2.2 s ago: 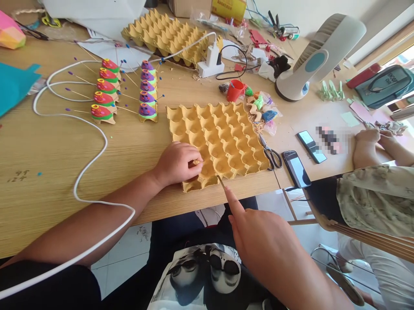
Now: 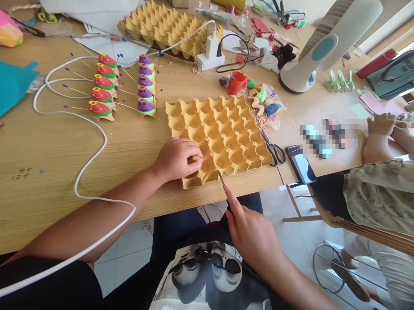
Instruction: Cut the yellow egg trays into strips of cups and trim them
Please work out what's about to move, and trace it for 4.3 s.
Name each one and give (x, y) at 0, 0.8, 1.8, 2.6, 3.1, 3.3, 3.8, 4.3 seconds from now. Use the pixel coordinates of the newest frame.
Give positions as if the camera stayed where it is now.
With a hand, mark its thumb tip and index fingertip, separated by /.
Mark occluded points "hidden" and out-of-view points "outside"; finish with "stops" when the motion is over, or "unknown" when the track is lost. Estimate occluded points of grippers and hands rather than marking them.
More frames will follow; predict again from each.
red utility knife: (228, 195) (228, 202) (226, 196) (226, 193) (225, 191) (223, 186) (227, 189) (226, 186)
right hand: (234, 214)/(227, 186) (233, 218)/(228, 195) (230, 215)/(225, 191) (228, 207)/(224, 185) (227, 205)/(223, 180) (228, 203)/(223, 179) (232, 207)/(225, 180) (237, 212)/(227, 179)

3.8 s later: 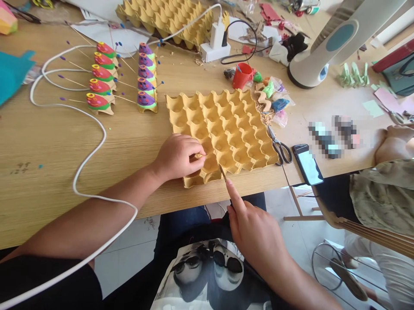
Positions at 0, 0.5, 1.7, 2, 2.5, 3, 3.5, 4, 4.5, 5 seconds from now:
red utility knife: (229, 189) (229, 185) (235, 194) (231, 195) (231, 199) (252, 211) (242, 194) (242, 188) (233, 191) (231, 191)
left hand: (202, 156)/(201, 158) (203, 156)/(201, 159) (203, 156)/(200, 160) (203, 156)/(201, 159) (203, 155)/(201, 159) (203, 155)/(201, 159) (206, 154)/(206, 153) (215, 180)/(206, 169) (208, 178)/(209, 173) (208, 176)/(209, 174)
right hand: (234, 208)/(227, 179) (239, 213)/(230, 178) (242, 212)/(237, 181) (236, 211)/(233, 183) (237, 214)/(232, 186) (253, 223)/(254, 223) (241, 203)/(237, 194) (243, 199)/(239, 189) (234, 203)/(232, 185) (233, 201)/(230, 185)

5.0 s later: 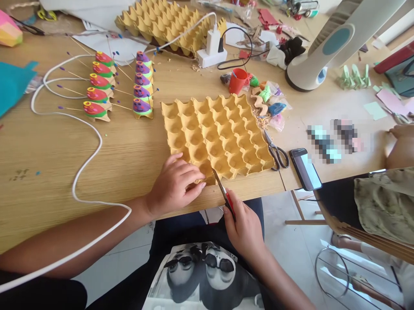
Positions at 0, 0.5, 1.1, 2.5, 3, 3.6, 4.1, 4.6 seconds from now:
red utility knife: (226, 196) (225, 195) (222, 196) (220, 189) (218, 194) (221, 194) (227, 197) (228, 199)
left hand: (202, 181)/(203, 180) (202, 180)/(202, 180) (202, 179)/(201, 180) (203, 179)/(201, 181) (202, 181)/(202, 180) (200, 180)/(203, 179) (207, 189)/(209, 189) (210, 189)/(209, 189)
right hand: (228, 207)/(224, 190) (226, 207)/(225, 189) (225, 213)/(220, 189) (228, 216)/(220, 183) (221, 211)/(216, 187) (222, 208)/(216, 185) (233, 213)/(225, 190) (233, 213)/(225, 194)

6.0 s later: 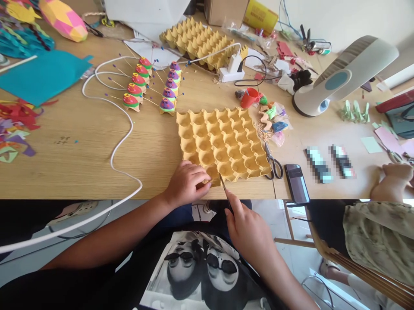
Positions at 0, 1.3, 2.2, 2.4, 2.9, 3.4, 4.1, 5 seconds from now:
yellow egg tray: (222, 146) (222, 147) (223, 150) (223, 149) (242, 142) (251, 115) (240, 127) (228, 147)
red utility knife: (228, 195) (226, 190) (257, 210) (256, 209) (295, 204) (312, 206) (293, 204) (257, 201)
left hand: (210, 180)/(208, 183) (209, 180)/(208, 182) (198, 192)/(206, 174) (197, 187)/(203, 176) (214, 183)/(208, 171) (145, 62)/(174, 94) (174, 60)/(197, 80) (192, 110)/(199, 124)
right hand: (231, 211)/(226, 193) (229, 208)/(226, 188) (253, 218)/(254, 200) (252, 218)/(253, 199) (282, 204)/(283, 195) (301, 202)/(301, 197) (284, 203)/(282, 195) (255, 209)/(255, 191)

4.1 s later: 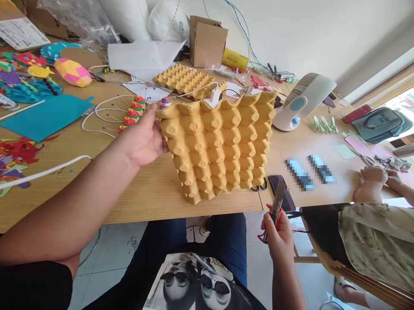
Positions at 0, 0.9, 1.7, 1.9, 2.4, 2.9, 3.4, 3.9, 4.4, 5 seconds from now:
yellow egg tray: (219, 146) (213, 164) (216, 160) stops
red utility knife: (275, 213) (243, 213) (232, 205) (229, 201) (228, 200) (226, 198) stops
left hand: (159, 102)/(180, 113) (178, 135)/(186, 146) (210, 204)/(218, 186) stops
right hand: (266, 212)/(266, 205) (242, 221)/(240, 203) (236, 214)/(228, 196) (236, 214)/(228, 196) (235, 216)/(228, 196) (233, 215)/(226, 196) stops

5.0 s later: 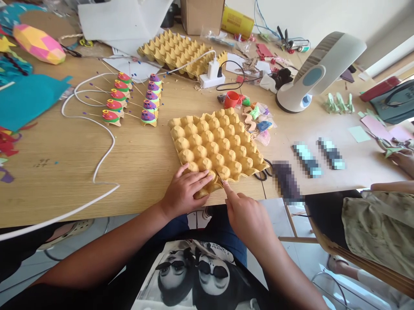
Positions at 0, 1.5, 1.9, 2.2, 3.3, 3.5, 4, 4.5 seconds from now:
red utility knife: (226, 188) (237, 197) (229, 193) (229, 193) (229, 193) (229, 196) (229, 192) (222, 179)
left hand: (209, 192)/(214, 177) (210, 193)/(214, 177) (210, 192)/(214, 177) (209, 192)/(214, 177) (210, 193)/(214, 177) (210, 193)/(214, 177) (210, 193)/(214, 177) (203, 183)/(208, 168)
right hand: (232, 204)/(226, 185) (239, 210)/(233, 189) (235, 209)/(228, 189) (234, 207)/(228, 188) (239, 210)/(229, 188) (240, 213)/(230, 193) (235, 203)/(228, 182) (228, 192)/(224, 175)

